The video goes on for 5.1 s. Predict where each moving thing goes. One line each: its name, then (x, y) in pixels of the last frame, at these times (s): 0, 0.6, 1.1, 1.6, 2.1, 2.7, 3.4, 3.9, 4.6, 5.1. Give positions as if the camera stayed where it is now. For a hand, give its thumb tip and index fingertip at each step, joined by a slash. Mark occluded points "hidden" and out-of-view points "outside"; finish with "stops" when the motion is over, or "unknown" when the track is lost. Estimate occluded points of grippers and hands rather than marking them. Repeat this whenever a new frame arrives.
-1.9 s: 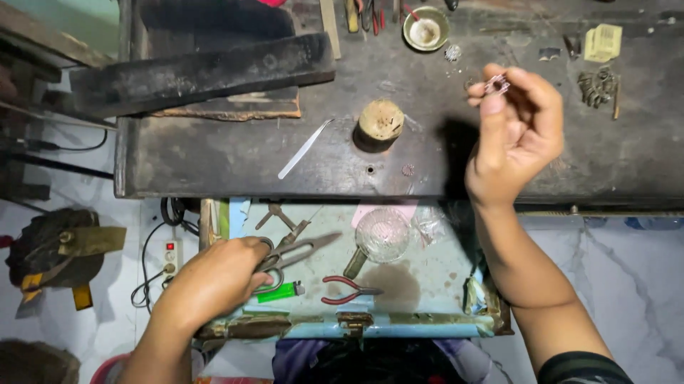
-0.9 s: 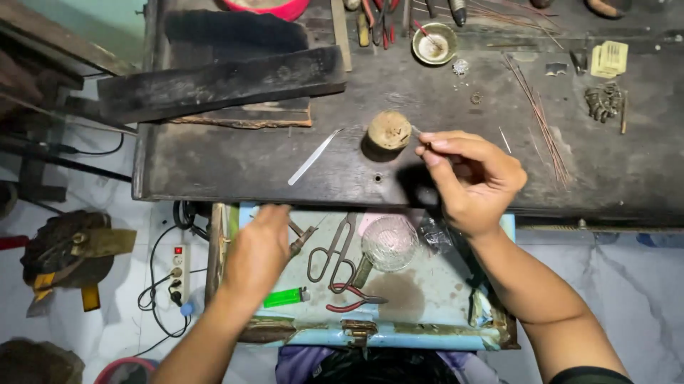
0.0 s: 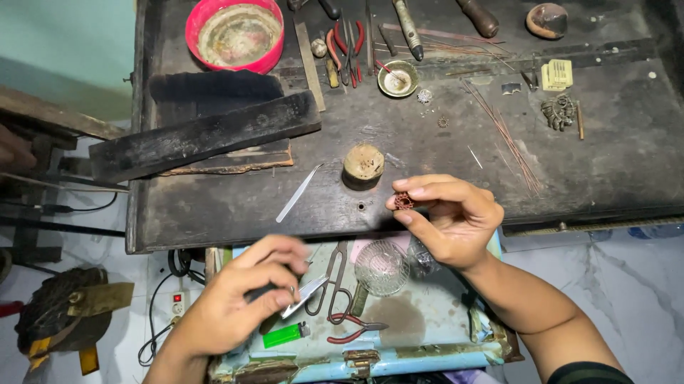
small copper wire ornament: (403, 201) (401, 204) (404, 205) (405, 209) (406, 211) (402, 212) (406, 214) (407, 219) stops
nail clipper with green lever: (305, 295) (360, 192) (370, 223) (371, 225) (367, 223) (364, 219) (357, 218) (368, 237) (369, 238) (378, 233)
left hand: (292, 300)/(294, 304) (354, 222)/(339, 160) (362, 231)/(346, 217) (366, 231)/(351, 216) (368, 229)/(358, 209) (366, 222)/(360, 209) (358, 227)/(348, 208) (369, 246)/(361, 223) (372, 248)/(368, 227) (370, 247)/(371, 236)
right hand: (402, 215)/(419, 195) (399, 217)/(413, 202) (400, 218)/(417, 202) (400, 222)/(418, 207) (403, 219)/(416, 211) (401, 220)/(413, 214) (406, 226)/(416, 213) (403, 230)/(417, 216) (402, 230)/(416, 219) (400, 228)/(413, 221)

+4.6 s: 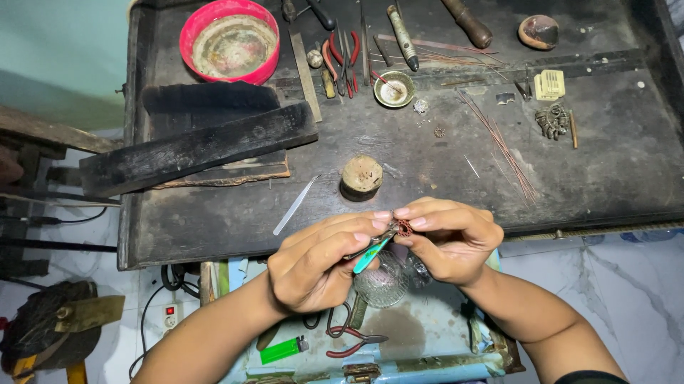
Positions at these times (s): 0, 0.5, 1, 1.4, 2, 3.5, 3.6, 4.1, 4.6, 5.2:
left hand: (373, 258)/(368, 237) (370, 257)/(371, 246) (378, 258)/(358, 245) (375, 262)/(363, 245) (371, 253)/(370, 239) (371, 257)/(369, 237) (368, 256)/(368, 236) (366, 242)/(363, 232) (365, 253)/(357, 230) (374, 258)/(364, 232)

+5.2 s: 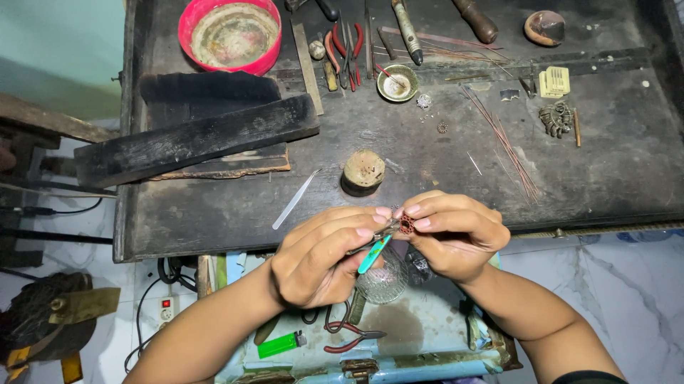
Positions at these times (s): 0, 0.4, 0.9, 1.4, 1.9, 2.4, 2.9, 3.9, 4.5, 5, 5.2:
nail clipper with green lever: (372, 247) (373, 245) (371, 238) (372, 247) (375, 246) (374, 244) (369, 235) (375, 254) (373, 251) (371, 244) (362, 228)
left hand: (380, 255)/(371, 229) (378, 250)/(373, 229) (377, 238)/(373, 230) (377, 252)/(372, 233) (380, 254)/(373, 228) (378, 251)/(372, 229) (371, 242)/(367, 230) (380, 266)/(376, 237) (377, 257)/(374, 235) (372, 248)/(371, 238) (363, 238)/(357, 217)

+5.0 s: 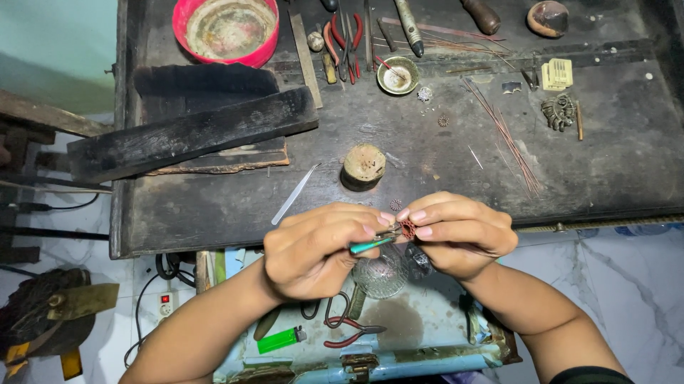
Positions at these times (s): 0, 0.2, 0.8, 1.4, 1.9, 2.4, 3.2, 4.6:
small copper wire ornament: (407, 228) (409, 230) (416, 224) (409, 218) (406, 213) (405, 214) (403, 216) (407, 220)
nail clipper with green lever: (372, 241) (362, 225) (343, 214) (353, 214) (374, 252) (379, 247) (371, 238) (375, 244)
left hand: (373, 246)/(372, 235) (364, 235)/(358, 214) (360, 246)/(331, 185) (362, 240)/(336, 170) (374, 263)/(372, 233) (370, 257)/(378, 232) (375, 237)/(373, 227) (375, 251)/(374, 226)
right hand: (406, 228)/(419, 235) (400, 230)/(421, 230) (405, 241)/(424, 224) (399, 233)/(421, 220) (398, 223)/(422, 217) (402, 221)/(419, 221) (396, 220)/(417, 225) (399, 221)/(422, 228)

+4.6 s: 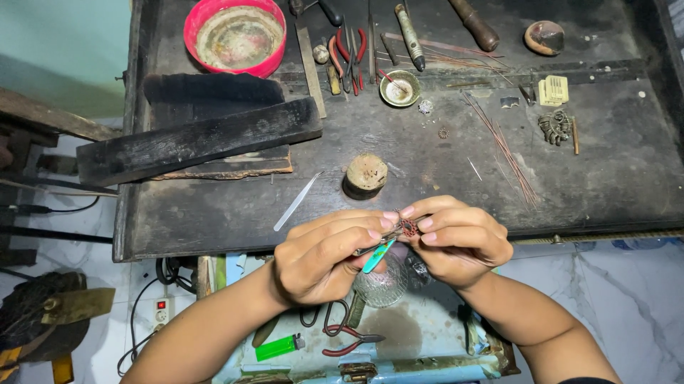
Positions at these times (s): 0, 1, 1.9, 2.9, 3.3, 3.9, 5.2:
small copper wire ornament: (409, 227) (410, 214) (417, 170) (405, 182) stops
nail clipper with green lever: (378, 250) (347, 208) (300, 181) (208, 212) stops
silver tweezers: (295, 203) (295, 203) (295, 203) (295, 203) (291, 203) (235, 207) (234, 225)
long black slab: (200, 142) (200, 142) (200, 142) (200, 142) (200, 142) (200, 142) (183, 144)
left hand: (378, 257)/(378, 233) (364, 230)/(337, 167) (321, 194)/(290, 149) (275, 215)/(262, 206) (285, 217)/(278, 217) (235, 216)/(219, 208) (195, 168)/(175, 115)
right hand: (401, 228)/(423, 236) (402, 220)/(428, 221) (420, 177)/(424, 170) (397, 185)/(415, 163) (398, 186)/(418, 162) (399, 186)/(418, 160) (399, 181)/(421, 154)

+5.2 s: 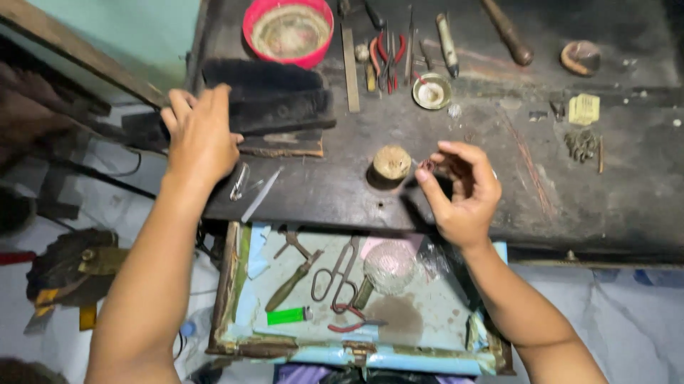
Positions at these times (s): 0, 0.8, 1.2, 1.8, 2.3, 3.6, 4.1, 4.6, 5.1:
small copper wire ornament: (426, 166) (430, 161) (432, 160) (430, 160) (431, 159) (455, 157) (429, 210) (507, 203) (513, 197)
small olive-green whetstone: (363, 293) (372, 289) (371, 304) (326, 215) (342, 152) (365, 198) (401, 206) (403, 200) (414, 223)
left hand: (236, 141)/(226, 91) (353, 299)/(353, 293) (364, 319)/(365, 295) (320, 229)/(316, 213) (336, 170)/(332, 161) (346, 206)/(352, 200) (376, 218)/(390, 206) (386, 210)/(390, 199) (395, 229)/(401, 218)
right hand: (419, 168)/(442, 144) (426, 170)/(450, 143) (425, 170)/(448, 140) (419, 164)/(443, 140) (421, 162)/(446, 135) (444, 157)/(447, 146) (427, 218)/(421, 207) (508, 208)/(507, 199) (510, 204)/(515, 191)

